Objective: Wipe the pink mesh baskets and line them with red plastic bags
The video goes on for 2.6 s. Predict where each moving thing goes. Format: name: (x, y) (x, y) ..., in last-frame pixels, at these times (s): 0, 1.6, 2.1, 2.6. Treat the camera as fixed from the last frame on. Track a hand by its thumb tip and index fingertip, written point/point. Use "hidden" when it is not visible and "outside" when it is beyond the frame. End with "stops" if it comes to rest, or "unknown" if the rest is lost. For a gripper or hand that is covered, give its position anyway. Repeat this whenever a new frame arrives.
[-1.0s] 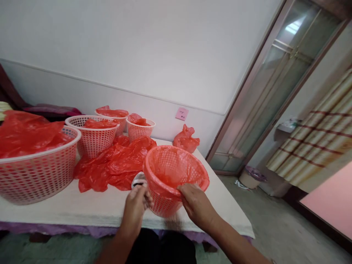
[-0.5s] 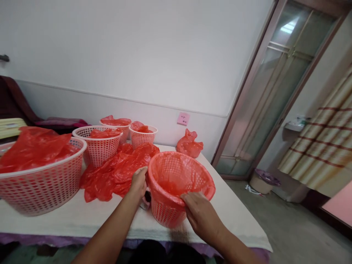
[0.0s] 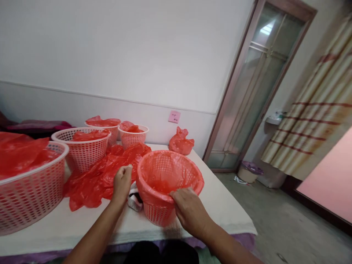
pink mesh basket: (168, 188) (184, 208) (186, 208) (189, 207)
red plastic bag: (169, 175) (178, 206) (180, 206) (182, 206)
left hand: (135, 165)/(135, 170) (152, 202)/(147, 204) unknown
right hand: (176, 205)/(170, 200) (186, 184)/(180, 178) unknown

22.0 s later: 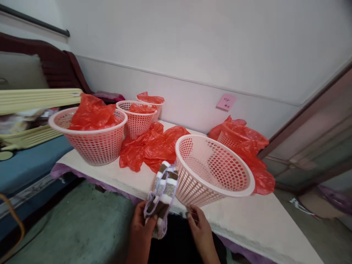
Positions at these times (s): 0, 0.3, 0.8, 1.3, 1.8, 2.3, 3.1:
brown and white striped cloth: (162, 197) (174, 212) (199, 245) outside outside (216, 261) outside
left hand: (156, 212)/(151, 203) (169, 250)/(173, 229) outside/(179, 238) outside (201, 256)/(198, 239) (191, 240)/(191, 222) (188, 259)/(192, 243)
right hand: (187, 213)/(188, 209) (188, 234)/(175, 217) (209, 263)/(199, 240) outside/(208, 257) outside/(221, 232) (239, 256)/(219, 230) outside/(227, 250)

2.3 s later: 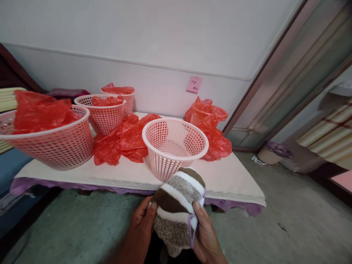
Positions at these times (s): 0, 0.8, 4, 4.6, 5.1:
pink mesh basket: (174, 147) (174, 147) (173, 148) (196, 181) (193, 185)
brown and white striped cloth: (178, 210) (179, 215) hidden hidden (197, 158)
left hand: (156, 201)/(159, 190) (157, 216)/(162, 205) (150, 143)/(146, 141) (180, 185)/(187, 159) (181, 192)/(194, 168)
right hand: (193, 200)/(185, 190) (195, 204)/(186, 200) unknown

